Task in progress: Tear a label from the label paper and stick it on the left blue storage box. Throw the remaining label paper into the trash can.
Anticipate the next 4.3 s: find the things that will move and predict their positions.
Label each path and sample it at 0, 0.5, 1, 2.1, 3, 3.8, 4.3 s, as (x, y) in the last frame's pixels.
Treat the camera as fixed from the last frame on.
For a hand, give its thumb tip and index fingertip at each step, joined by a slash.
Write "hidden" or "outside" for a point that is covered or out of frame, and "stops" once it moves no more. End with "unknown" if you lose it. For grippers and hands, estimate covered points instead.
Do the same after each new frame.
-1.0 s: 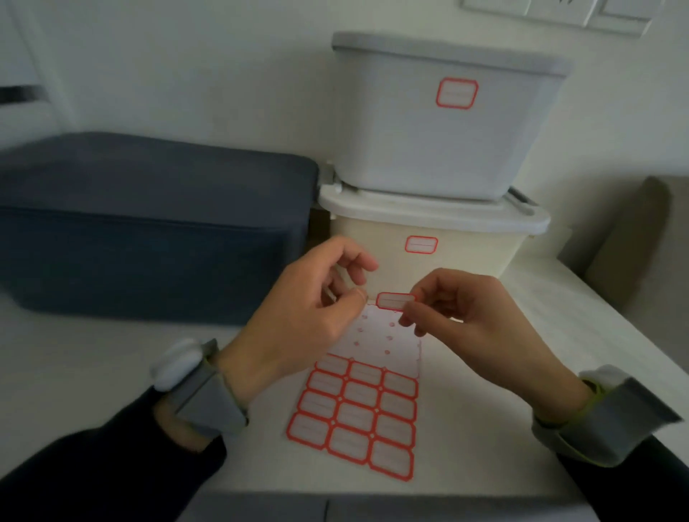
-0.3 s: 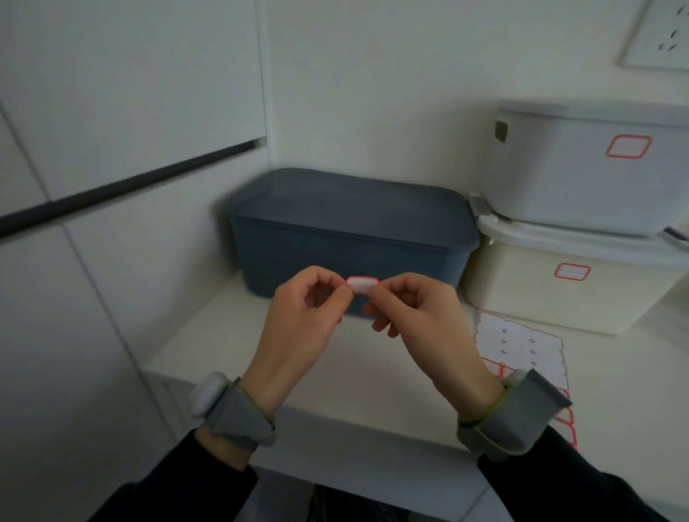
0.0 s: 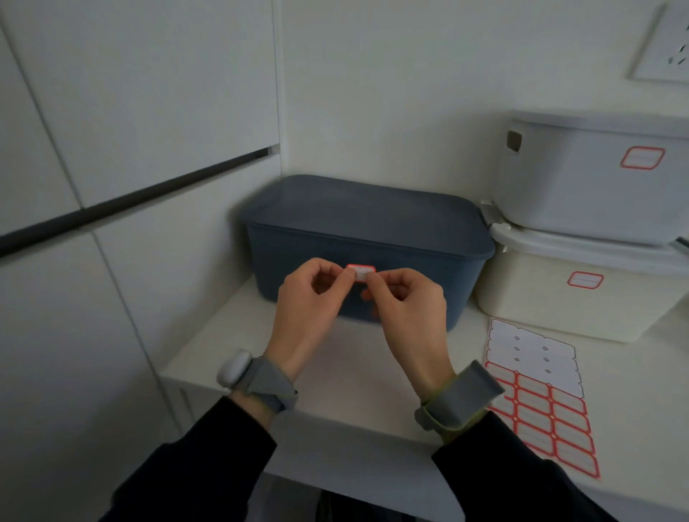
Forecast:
sheet of red-bordered labels: (535, 385) (535, 385) (535, 385) (535, 385) (535, 385) (535, 385) (565, 446)
left hand: (350, 269)/(347, 281) (345, 261)/(340, 272) (344, 260)/(340, 269) (347, 255)/(336, 269) (359, 256)/(340, 284) (463, 353)/(447, 369) (533, 492)/(555, 444)
right hand: (372, 272)/(370, 283) (364, 263)/(366, 273) (364, 261)/(365, 270) (367, 259)/(371, 271) (385, 288)/(390, 305) (529, 386)/(513, 376) (576, 447)/(548, 415)

